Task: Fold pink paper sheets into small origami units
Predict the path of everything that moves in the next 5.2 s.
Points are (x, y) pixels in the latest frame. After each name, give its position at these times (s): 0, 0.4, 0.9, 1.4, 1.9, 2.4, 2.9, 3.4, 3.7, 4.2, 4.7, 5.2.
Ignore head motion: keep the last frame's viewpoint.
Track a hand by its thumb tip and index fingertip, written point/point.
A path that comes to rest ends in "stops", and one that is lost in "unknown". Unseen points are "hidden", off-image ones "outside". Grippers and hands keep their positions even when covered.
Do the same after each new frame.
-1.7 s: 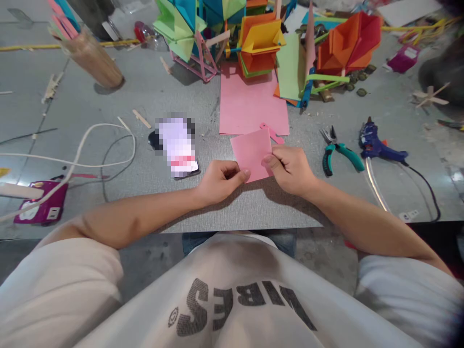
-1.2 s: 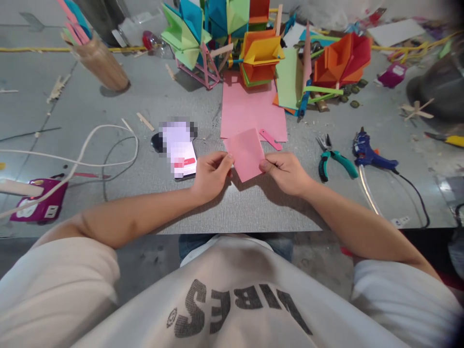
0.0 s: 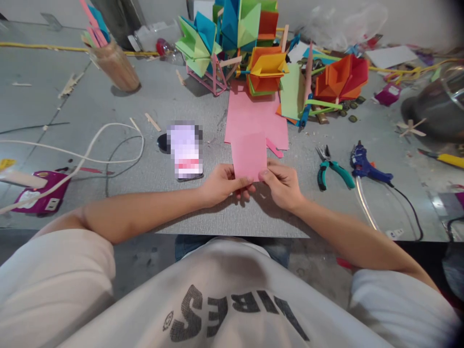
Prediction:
small folded pink paper: (249, 158) (251, 160) (252, 162) (249, 164) (255, 161) (250, 165) (246, 169) (251, 171) (247, 167) (246, 165) (246, 164) (239, 161)
left hand: (259, 179)/(253, 183) (266, 187)/(253, 192) (264, 188)/(251, 192) (257, 197)/(244, 146) (246, 171)/(241, 143) (236, 175)/(244, 171) (239, 185)/(248, 182) (245, 190)/(253, 181) (248, 189)/(252, 179) (252, 195)/(250, 177) (252, 194)/(248, 178) (251, 185)/(241, 182)
right hand: (261, 169)/(267, 187) (258, 169)/(257, 190) (264, 160)/(262, 170) (245, 181)/(251, 178) (261, 164)/(263, 159) (258, 175)/(254, 151) (266, 157)/(264, 162) (269, 176)/(268, 156) (269, 178)/(268, 151) (264, 172)/(271, 156) (268, 163)/(275, 172) (254, 185)/(261, 179)

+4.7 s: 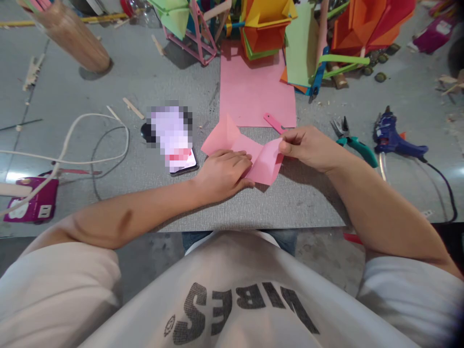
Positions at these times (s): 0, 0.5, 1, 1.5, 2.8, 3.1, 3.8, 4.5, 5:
small folded pink paper: (246, 150) (237, 146) (236, 145) (238, 141) (238, 141) (240, 142) (244, 146) stops
left hand: (255, 183)/(250, 165) (253, 174)/(243, 171) (255, 173)/(241, 169) (254, 171)/(251, 152) (251, 171)/(245, 149) (251, 171)/(244, 147) (251, 171)/(252, 171) (252, 172)/(252, 173) (254, 172)/(252, 174)
right hand: (272, 147)/(281, 157) (256, 175)/(264, 166) (254, 164)/(274, 169) (250, 161)/(264, 163) (253, 156)/(254, 149) (255, 157)/(257, 149) (260, 158)/(275, 162) (261, 171)/(268, 174) unknown

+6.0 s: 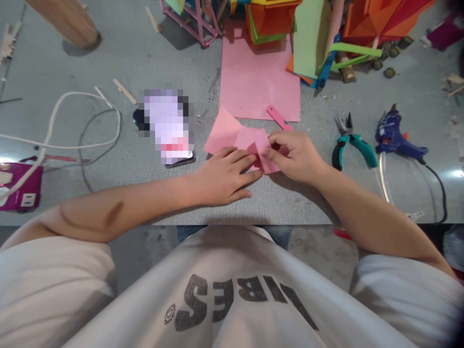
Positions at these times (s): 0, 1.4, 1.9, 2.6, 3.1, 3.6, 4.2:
left hand: (251, 195)/(259, 172) (250, 194)/(261, 171) (249, 193)/(260, 172) (250, 191)/(260, 171) (250, 195)/(263, 170) (249, 197)/(257, 159) (249, 194)/(257, 155)
right hand: (259, 151)/(271, 156) (256, 164)/(261, 156) (261, 158)/(286, 160) (258, 157)/(255, 159) (259, 163)/(256, 157) (260, 163)/(268, 152) (264, 168)/(269, 147)

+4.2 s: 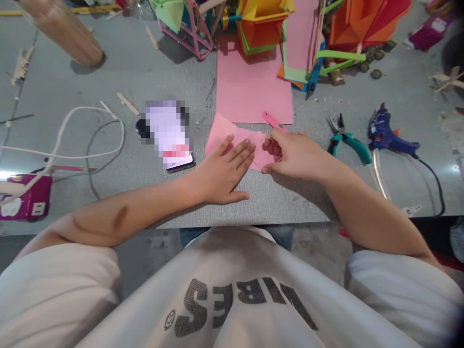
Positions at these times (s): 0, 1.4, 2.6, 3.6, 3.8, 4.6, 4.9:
small folded pink paper: (244, 140) (245, 148) (255, 140) (255, 147) (255, 147) (264, 150) (259, 153)
left hand: (248, 195)/(254, 157) (247, 198)/(264, 182) (248, 156)/(238, 146) (238, 167)/(231, 126) (237, 168)/(237, 129) (246, 177)/(252, 132) (245, 178)/(254, 145)
right hand: (262, 169)/(265, 149) (262, 134)/(272, 142) (263, 148)/(266, 129) (263, 169)/(249, 178) (266, 171)/(244, 180) (269, 174)/(248, 186) (267, 176)/(249, 188)

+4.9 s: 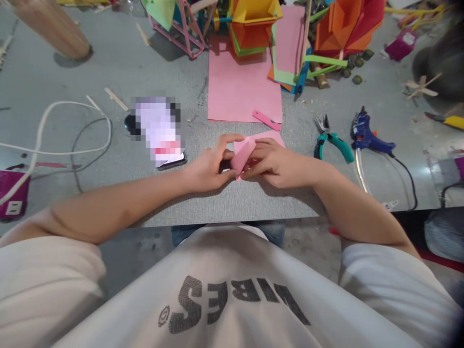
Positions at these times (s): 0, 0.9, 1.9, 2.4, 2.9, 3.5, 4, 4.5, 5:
small folded pink paper: (249, 151) (252, 158) (245, 161) (247, 166) (246, 164) (245, 162) (250, 160) (248, 164) (248, 164)
left hand: (236, 175)/(245, 142) (239, 178)/(235, 176) (239, 178)/(242, 163) (230, 174)/(236, 172) (225, 169)/(229, 163) (225, 170)/(236, 149) (234, 179)/(237, 175) (235, 177)/(233, 177) (239, 175)/(236, 173)
right hand: (257, 173)/(240, 185) (254, 161)/(251, 166) (257, 178)/(236, 132) (250, 170)/(236, 159) (252, 166)/(241, 155) (253, 164)/(253, 165) (248, 185)/(239, 188) (252, 155)/(242, 150) (250, 168)/(243, 143)

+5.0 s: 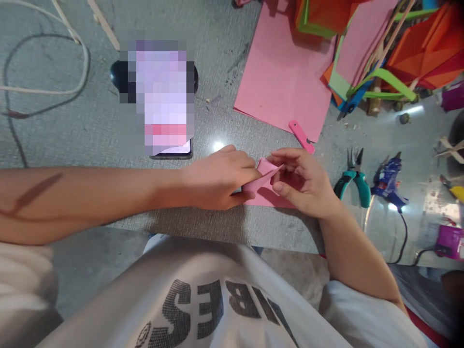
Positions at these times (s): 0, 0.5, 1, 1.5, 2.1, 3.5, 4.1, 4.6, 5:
left hand: (250, 191)/(248, 186) (253, 188)/(249, 184) (255, 193)/(247, 184) (252, 190)/(246, 183) (250, 190)/(251, 185) (250, 193)/(251, 179) stops
right hand: (268, 189)/(270, 156) (265, 177)/(264, 165) (259, 185)/(254, 174) (257, 180)/(255, 170) (270, 173)/(257, 169) (268, 174)/(259, 181) (267, 170)/(259, 171) (268, 173)/(268, 168) (256, 176)/(268, 178)

